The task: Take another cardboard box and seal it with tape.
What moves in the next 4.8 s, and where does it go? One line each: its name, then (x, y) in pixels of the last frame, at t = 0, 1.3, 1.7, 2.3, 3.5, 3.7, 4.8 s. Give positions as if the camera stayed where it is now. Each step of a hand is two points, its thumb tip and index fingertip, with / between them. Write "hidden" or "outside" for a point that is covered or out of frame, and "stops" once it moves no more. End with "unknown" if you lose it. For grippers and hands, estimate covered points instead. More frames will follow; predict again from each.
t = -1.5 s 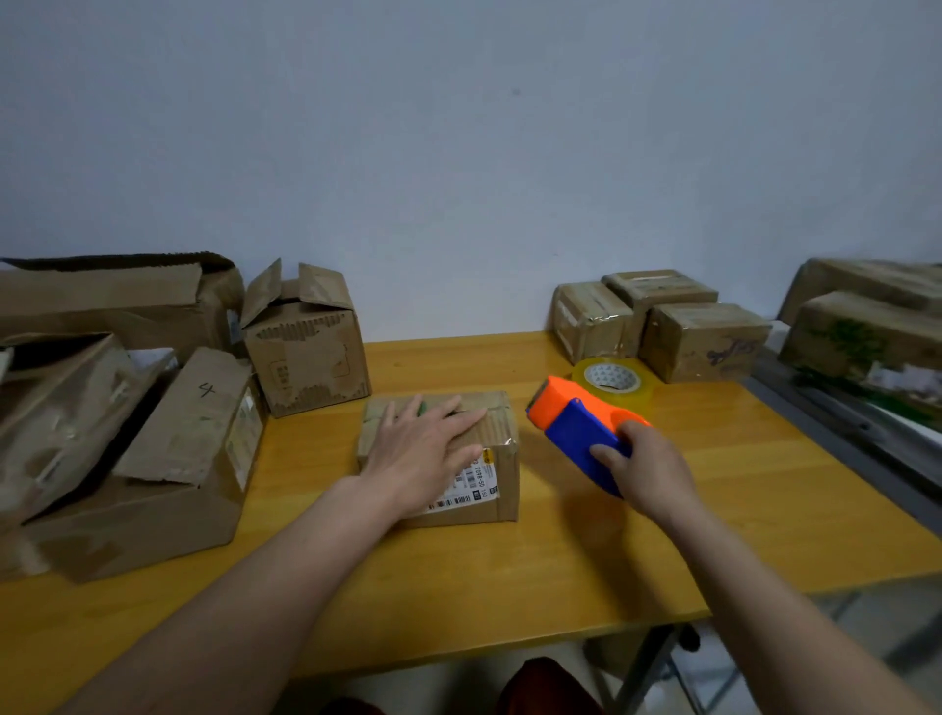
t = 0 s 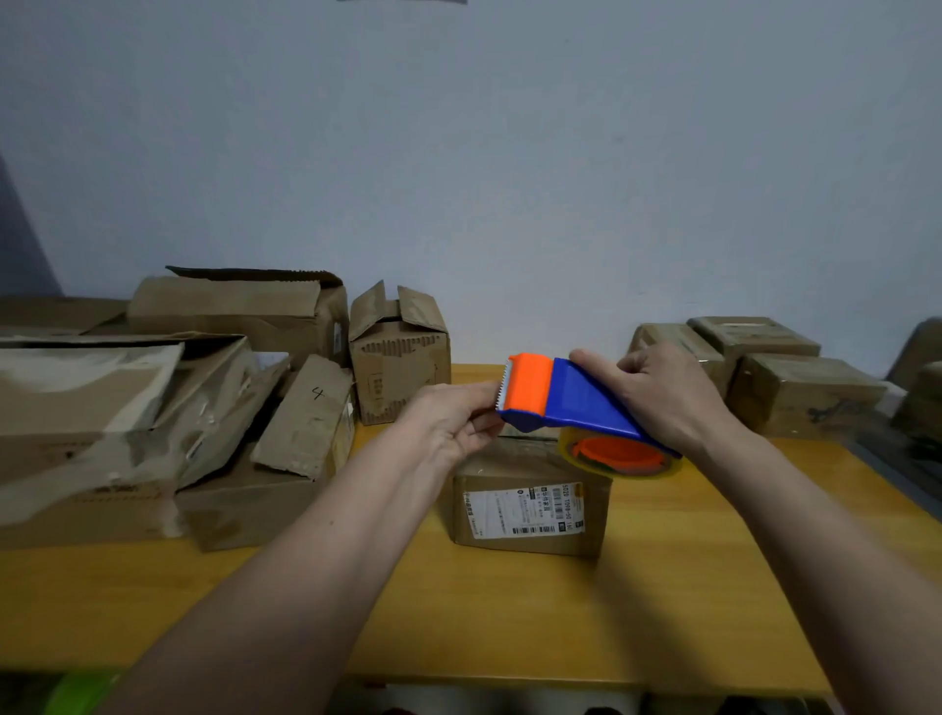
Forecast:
small cardboard box with shipping label and green tape: (530, 494) (530, 494) (530, 494) (544, 492) (546, 482) (549, 480) (550, 437)
blue and orange tape dispenser: (589, 413) (548, 413) (541, 418) (551, 416) (687, 447) (706, 463) (707, 519)
left hand: (508, 396)/(506, 394) (453, 412)/(452, 412) (446, 423)/(454, 439) (524, 478)/(482, 406) (586, 506)/(541, 409) (588, 503)/(563, 418) (581, 456)/(585, 406)
right hand: (574, 348)/(608, 406) (497, 383)/(563, 380) (495, 387)/(554, 386) (514, 380)/(562, 387) (660, 412)/(707, 438) (684, 430)/(717, 458) (680, 494)/(700, 527)

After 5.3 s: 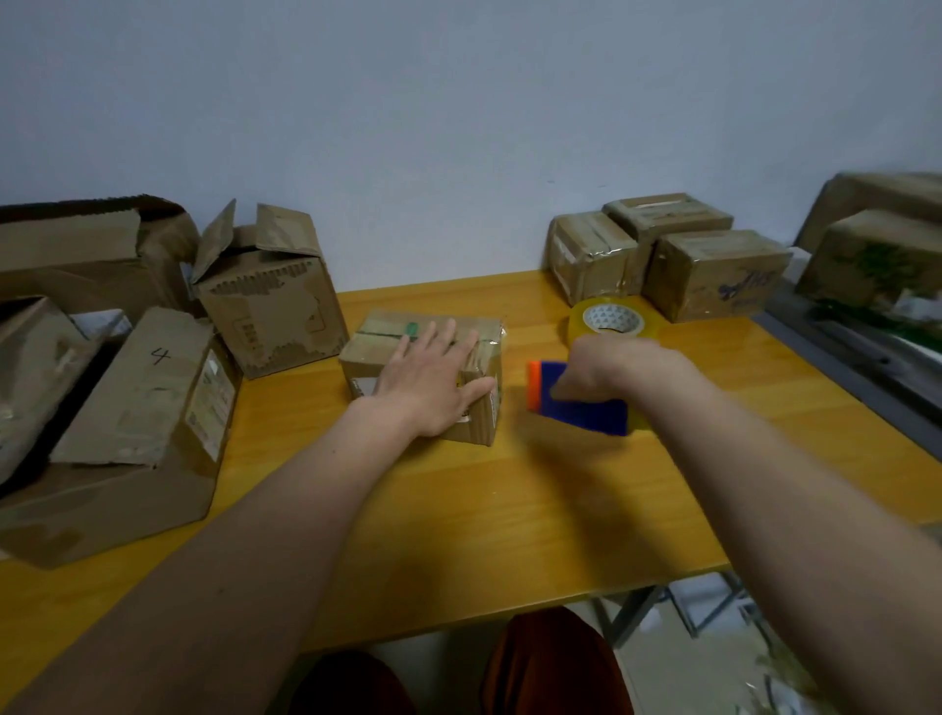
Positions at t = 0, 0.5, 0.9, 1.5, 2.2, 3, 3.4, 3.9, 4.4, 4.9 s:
small cardboard box with shipping label and green tape: (424, 376) (413, 388) (411, 385) (404, 395) (416, 424) (416, 438) (415, 431) (430, 406) (422, 423) (422, 423)
blue and orange tape dispenser: (586, 398) (586, 403) (583, 394) (583, 394) (583, 394) (583, 394) (583, 394) (568, 402) (556, 337) (531, 350)
left hand: (494, 380)/(474, 324) (485, 381)/(466, 328) (463, 369)/(460, 329) (447, 367)/(453, 333) (353, 375)/(365, 386) (437, 476)/(429, 389) (428, 474)/(427, 408) (443, 410)/(450, 367) (411, 339)/(422, 294) (414, 295)/(478, 288)
right hand: (562, 389)/(585, 384) (543, 403)/(585, 386) (479, 338)/(476, 323) (462, 345)/(434, 364) (402, 366)/(433, 350) (410, 361)/(400, 339) (439, 327)/(434, 357) (535, 379)/(558, 366) (565, 370)/(561, 368) (558, 386)/(539, 380)

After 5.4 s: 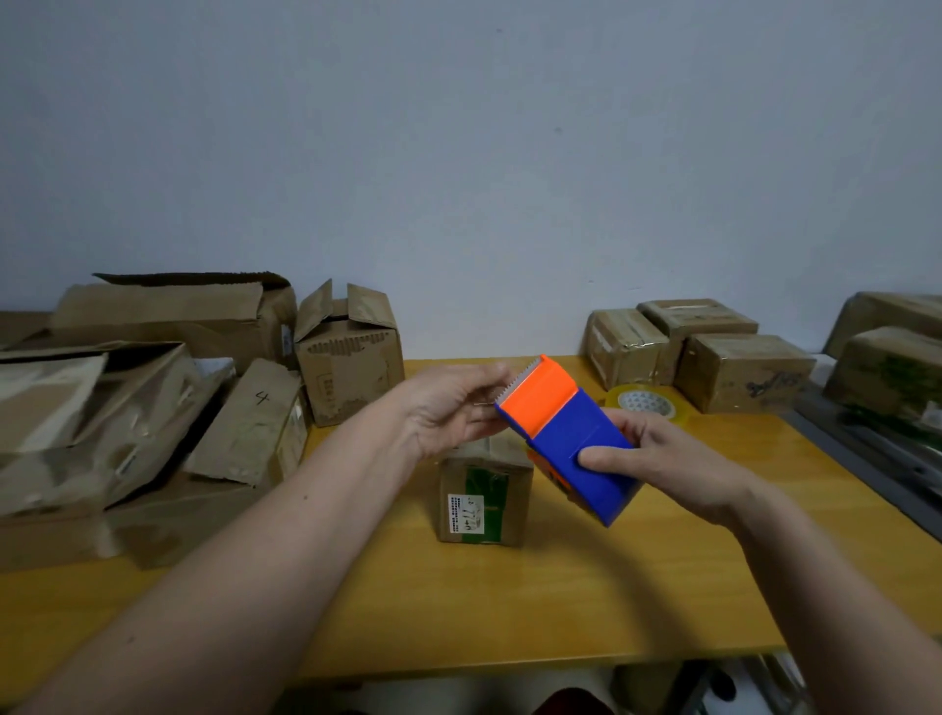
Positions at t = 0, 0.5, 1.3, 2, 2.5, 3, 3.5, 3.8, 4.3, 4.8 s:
small cardboard box with shipping label and green tape: (486, 484) (486, 484) (486, 484) (486, 484) (485, 457) (494, 453) (499, 451) (500, 449) (486, 449) (484, 452)
blue and orange tape dispenser: (573, 439) (570, 465) (586, 463) (574, 458) (600, 460) (635, 466) (648, 469) (645, 473) (642, 479) (607, 497)
left hand: (513, 370)/(521, 382) (470, 400)/(467, 408) (428, 436)/(439, 453) (424, 474)/(425, 507) (464, 515)/(468, 434) (476, 507)/(511, 433) (504, 519)/(526, 437) (509, 516)/(520, 435) (515, 505)/(516, 427) (492, 463)/(489, 413)
right hand: (575, 454)/(559, 444) (570, 475)/(574, 475) (548, 439)/(594, 454) (531, 439)/(573, 443) (567, 450)/(602, 451) (607, 455)/(642, 464) (629, 467)/(667, 469) (618, 471)/(656, 471) (608, 455)/(629, 447) (585, 475)/(624, 483)

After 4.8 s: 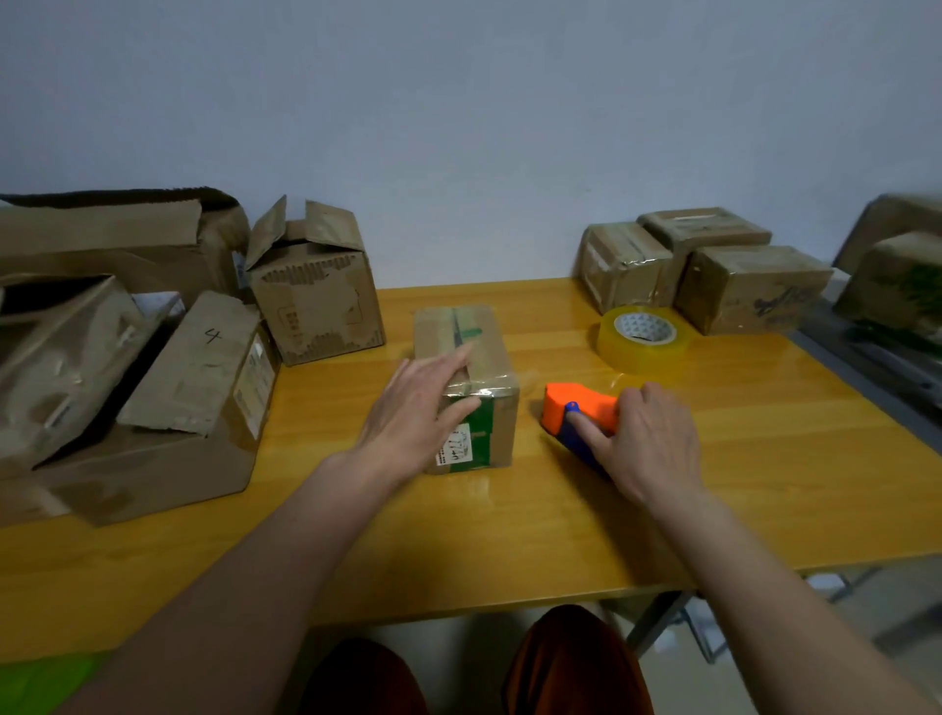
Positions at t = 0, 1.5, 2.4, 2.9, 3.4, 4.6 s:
small cardboard box with shipping label and green tape: (465, 386) (425, 406) (436, 412) (453, 439) (459, 425) (455, 411)
left hand: (476, 398)/(471, 342) (440, 456)/(436, 344) (461, 421)/(409, 339) (438, 345)/(409, 321) (433, 342)/(420, 344) (456, 448)/(460, 420)
right hand: (579, 406)/(622, 412) (478, 321)/(516, 298) (531, 348)/(488, 361) (477, 363)/(507, 332) (474, 350)/(484, 351) (616, 441)/(629, 438)

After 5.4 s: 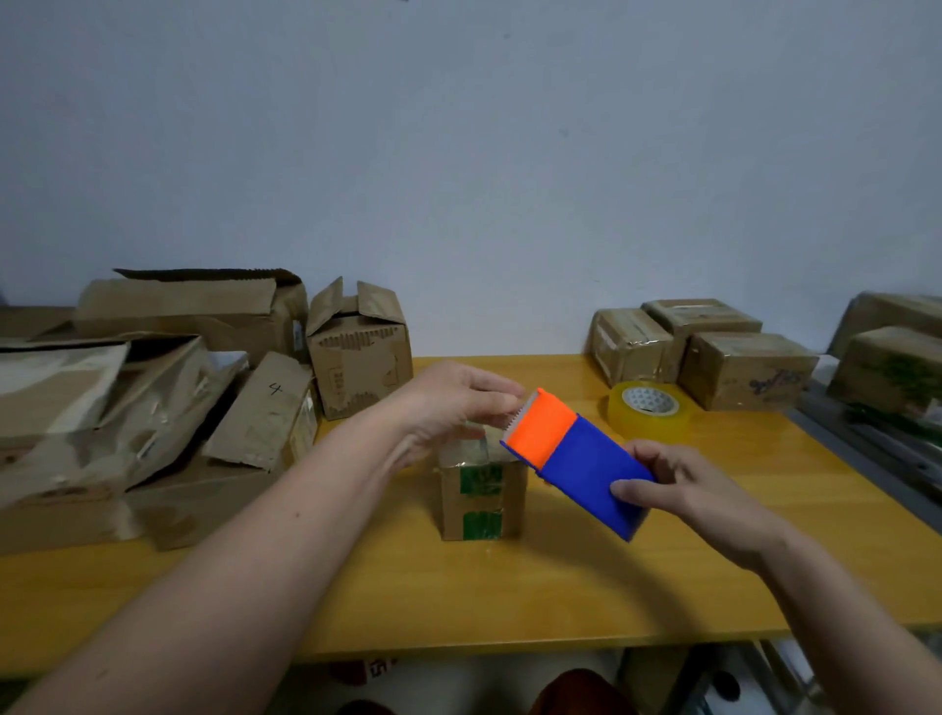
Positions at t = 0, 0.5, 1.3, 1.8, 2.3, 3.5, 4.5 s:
small cardboard box with shipping label and green tape: (483, 481) (483, 481) (483, 481) (483, 481) (483, 481) (495, 440) (470, 438)
blue and orange tape dispenser: (580, 461) (581, 483) (585, 481) (616, 450) (600, 444) (647, 451) (622, 449)
left hand: (516, 405)/(525, 400) (478, 431)/(479, 430) (433, 445)/(433, 435) (422, 439)/(420, 428) (426, 451)/(389, 433) (504, 497)/(514, 413) (527, 489)/(509, 414)
right hand: (604, 487)/(598, 483) (569, 468)/(599, 482) (559, 451)/(624, 475) (583, 433)/(628, 432) (575, 429)/(616, 442) (615, 437)/(652, 449) (585, 447)/(613, 449)

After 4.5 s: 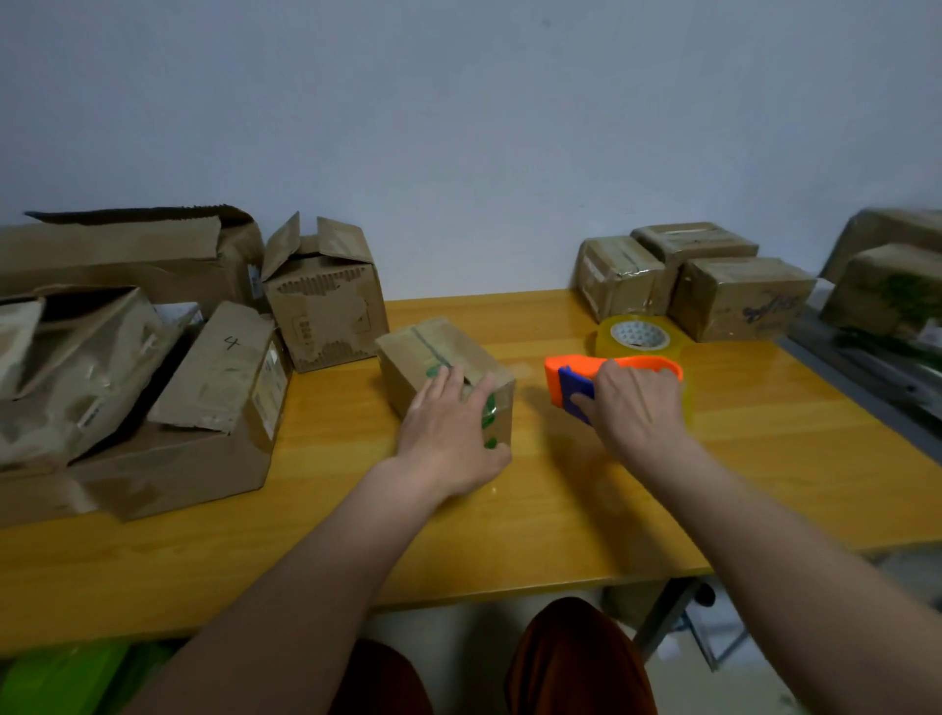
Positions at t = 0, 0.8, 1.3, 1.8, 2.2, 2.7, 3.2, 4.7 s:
small cardboard box with shipping label and green tape: (446, 386) (445, 400) (443, 399) (467, 425) (461, 417) (447, 417) (451, 425) (526, 309)
blue and orange tape dispenser: (612, 388) (626, 432) stops
left hand: (512, 435)/(489, 357) (460, 468)/(449, 365) (448, 449)/(452, 366) (488, 449)/(489, 357) (490, 440)/(484, 353) (480, 439)/(436, 350) (463, 441)/(390, 357) (512, 294)/(486, 276)
right hand: (572, 387)/(601, 388) (488, 339)/(469, 334) (507, 348)/(459, 362) (498, 352)/(514, 333) (528, 354)/(509, 345) (527, 356)/(527, 368) (462, 347)/(471, 320) (530, 300)/(554, 264)

